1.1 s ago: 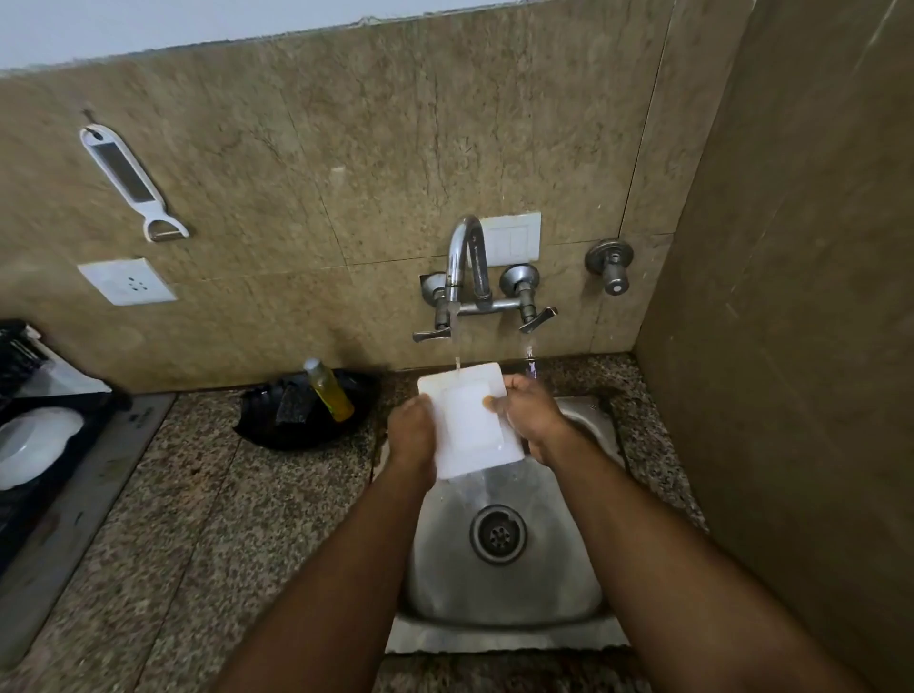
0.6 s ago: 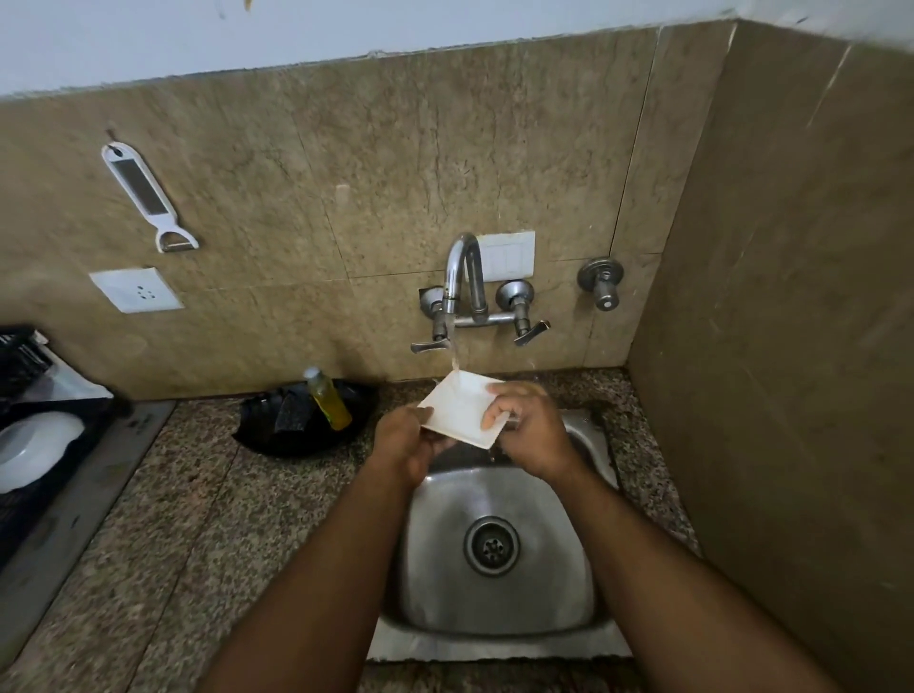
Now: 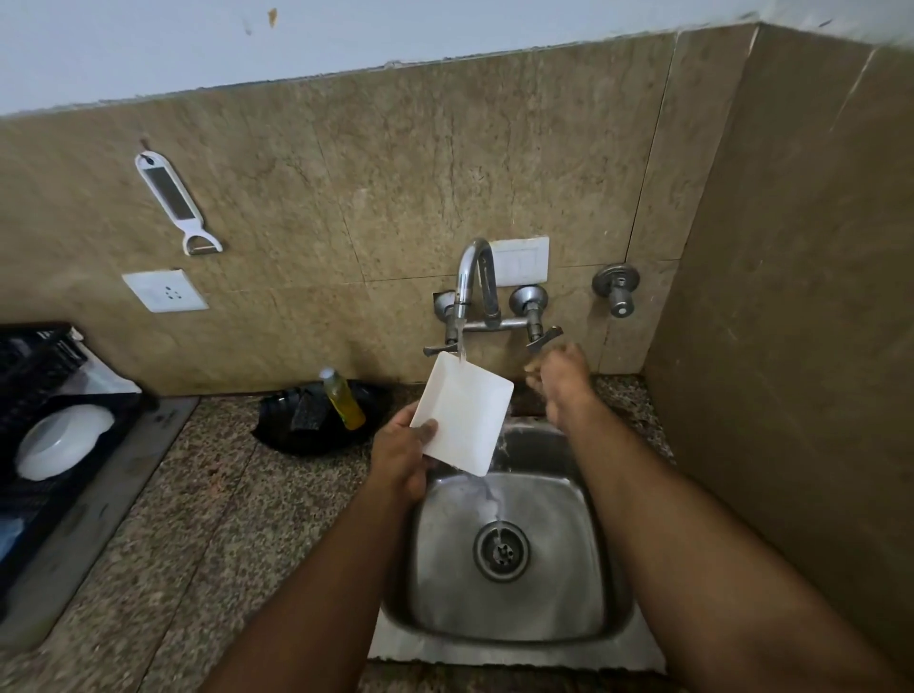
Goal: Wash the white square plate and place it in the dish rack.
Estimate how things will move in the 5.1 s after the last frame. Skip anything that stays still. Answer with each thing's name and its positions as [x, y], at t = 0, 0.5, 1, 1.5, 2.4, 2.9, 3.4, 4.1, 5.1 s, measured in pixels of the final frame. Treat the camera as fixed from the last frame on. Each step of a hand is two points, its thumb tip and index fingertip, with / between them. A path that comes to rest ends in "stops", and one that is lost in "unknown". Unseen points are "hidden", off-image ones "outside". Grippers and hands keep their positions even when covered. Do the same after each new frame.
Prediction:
white square plate: [463, 413] [469, 410] [494, 374] [487, 361] [492, 360] [455, 415] [233, 440] outside outside
left hand: [435, 426]/[430, 404] [443, 422]/[443, 398] [442, 385]/[449, 362] [436, 367]/[441, 347] [436, 364]/[440, 345] [405, 421]/[414, 404] [158, 442]/[154, 443] outside outside
right hand: [541, 369]/[544, 343] [511, 408]/[504, 387] [547, 369]/[535, 362] [544, 357]/[532, 344] [552, 356]/[540, 347] [501, 400]/[490, 392] [281, 430]/[269, 423] outside outside

